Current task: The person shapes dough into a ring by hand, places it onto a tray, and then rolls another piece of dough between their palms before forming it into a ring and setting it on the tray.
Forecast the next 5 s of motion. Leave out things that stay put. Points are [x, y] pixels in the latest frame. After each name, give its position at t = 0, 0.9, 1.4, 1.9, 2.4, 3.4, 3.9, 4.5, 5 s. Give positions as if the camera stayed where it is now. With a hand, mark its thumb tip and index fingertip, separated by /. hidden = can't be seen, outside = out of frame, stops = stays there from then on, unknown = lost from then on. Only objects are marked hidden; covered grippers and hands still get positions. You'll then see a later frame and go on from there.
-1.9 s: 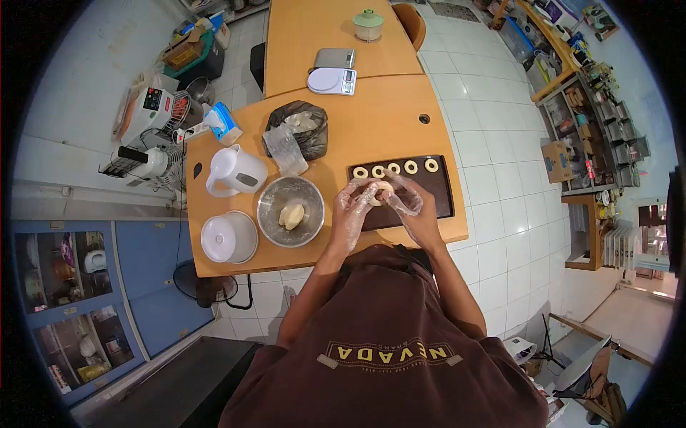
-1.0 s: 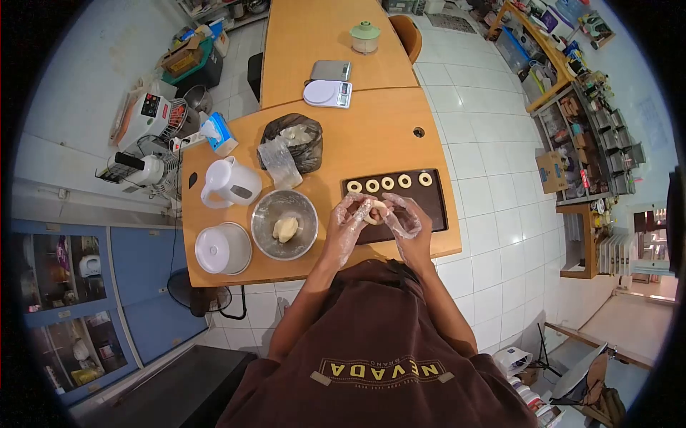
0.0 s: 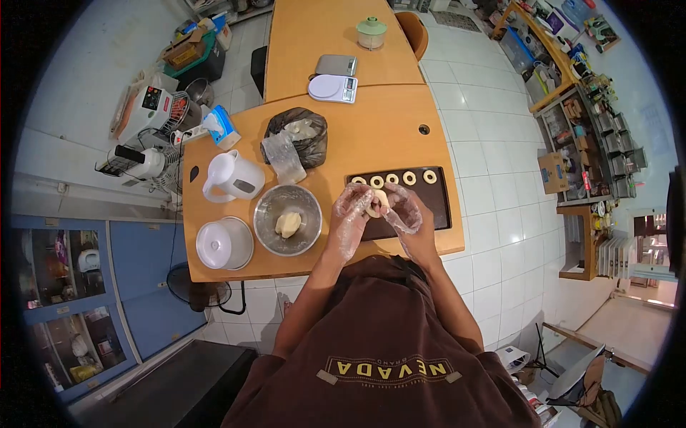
pale dough ring: [376, 202] [381, 208] [387, 207] [384, 206] [384, 209] [388, 214] [385, 210] stops
left hand: [367, 196]/[369, 190] [377, 200]/[382, 195] [379, 200]/[382, 194] [380, 201]/[383, 196] [385, 204]/[389, 196] [381, 207]/[387, 199] [379, 202]/[382, 197] [383, 204]/[384, 199] [376, 201]/[379, 194]
right hand: [385, 208]/[383, 193] [390, 207]/[388, 194] [395, 206]/[393, 192] [392, 208]/[390, 192] [392, 208]/[394, 187] [397, 213]/[395, 200] [393, 214]/[392, 200] [392, 207]/[390, 199] [386, 209]/[386, 197]

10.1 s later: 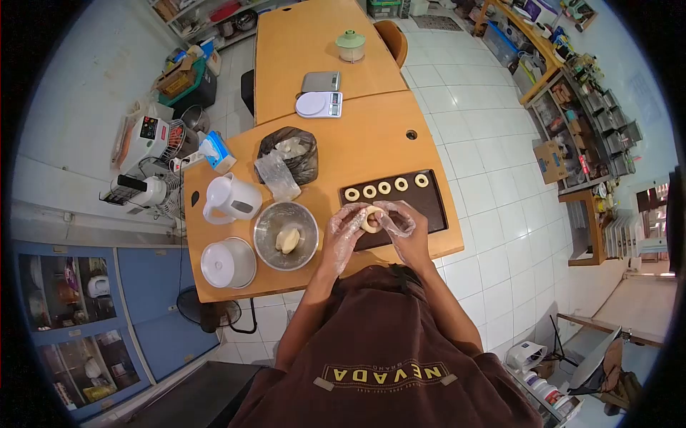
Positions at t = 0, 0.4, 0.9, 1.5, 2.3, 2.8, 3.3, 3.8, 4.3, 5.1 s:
pale dough ring: [372, 219] [369, 219] [369, 213] [372, 207] [375, 213] [372, 211] [373, 208] [372, 206] stops
left hand: [359, 213]/[366, 205] [362, 212]/[366, 204] [359, 208]/[365, 200] [362, 210]/[364, 199] [368, 215]/[369, 198] [368, 215]/[372, 197] [371, 213]/[371, 191] [372, 211]/[374, 196] [366, 209]/[368, 192] [366, 209]/[366, 191]

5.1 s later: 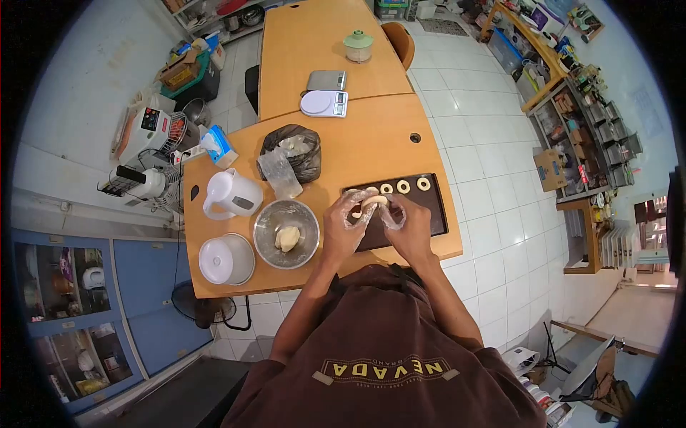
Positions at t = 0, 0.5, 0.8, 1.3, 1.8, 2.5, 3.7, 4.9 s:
pale dough ring: [374, 204] [381, 201] [379, 204] [379, 204] [383, 204] [384, 214] [413, 211] [442, 206]
left hand: [372, 211]/[373, 192] [378, 207]/[379, 193] [375, 210]/[375, 196] [375, 209]/[376, 193] [379, 210]/[380, 197] [378, 212]/[377, 203] [411, 215]/[413, 202] [443, 205]/[440, 196]
right hand: [383, 209]/[386, 195] [389, 209]/[391, 195] [386, 210]/[388, 197] [389, 211]/[391, 194] [389, 204]/[391, 198] [391, 215]/[392, 208] [420, 215]/[422, 204] [452, 215]/[450, 187]

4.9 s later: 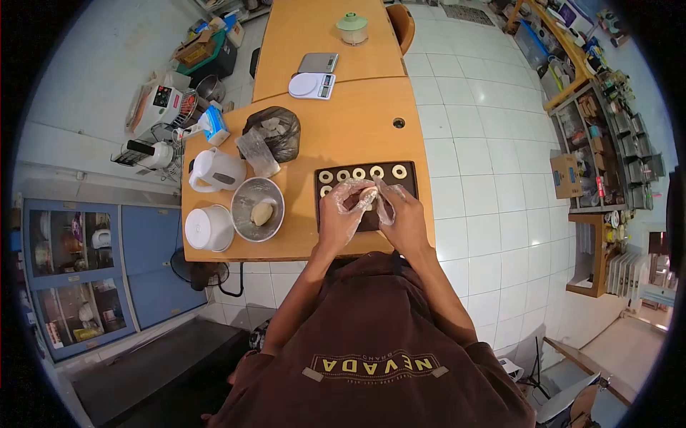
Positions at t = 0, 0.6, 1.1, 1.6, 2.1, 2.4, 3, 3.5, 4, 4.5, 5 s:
pale dough ring: [369, 197] [365, 203] [352, 202] [345, 199] [346, 196] [352, 198] [349, 193] stops
left hand: [371, 196]/[371, 186] [362, 197]/[362, 193] [347, 194]/[347, 186] [341, 194]/[341, 183] [348, 197]/[349, 185] [348, 195]/[352, 187] [347, 187]/[349, 177] [346, 189]/[347, 178] [348, 194]/[348, 178] [345, 194]/[348, 183] [346, 193]/[353, 181]
right hand: [381, 208]/[377, 178] [373, 208]/[375, 186] [362, 205]/[363, 189] [353, 203]/[355, 189] [356, 202]/[360, 189] [357, 200]/[362, 190] [357, 197]/[360, 184] [356, 198]/[361, 186] [356, 198]/[361, 183] stops

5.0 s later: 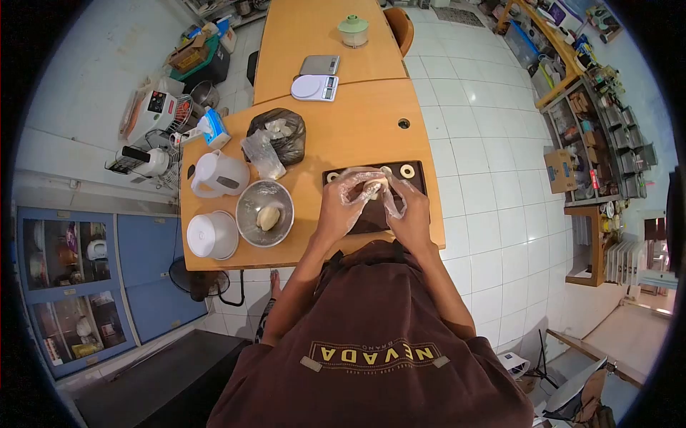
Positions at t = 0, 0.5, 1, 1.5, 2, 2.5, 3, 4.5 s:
pale dough ring: [375, 188] [378, 188] [383, 191] [385, 193] [380, 210] [366, 217] [354, 196] [352, 192]
left hand: [372, 190]/[378, 177] [371, 190]/[376, 173] [378, 192]/[380, 177] [382, 195]/[383, 181] [374, 212]/[377, 201] [359, 218]/[355, 212] [352, 204]/[351, 195] [353, 222]/[351, 199]
right hand: [386, 192]/[387, 175] [387, 189]/[389, 178] [389, 190]/[392, 182] [390, 195]/[394, 188] [384, 208]/[386, 203] [372, 218]/[372, 216] [360, 195]/[361, 191] [360, 195]/[361, 188]

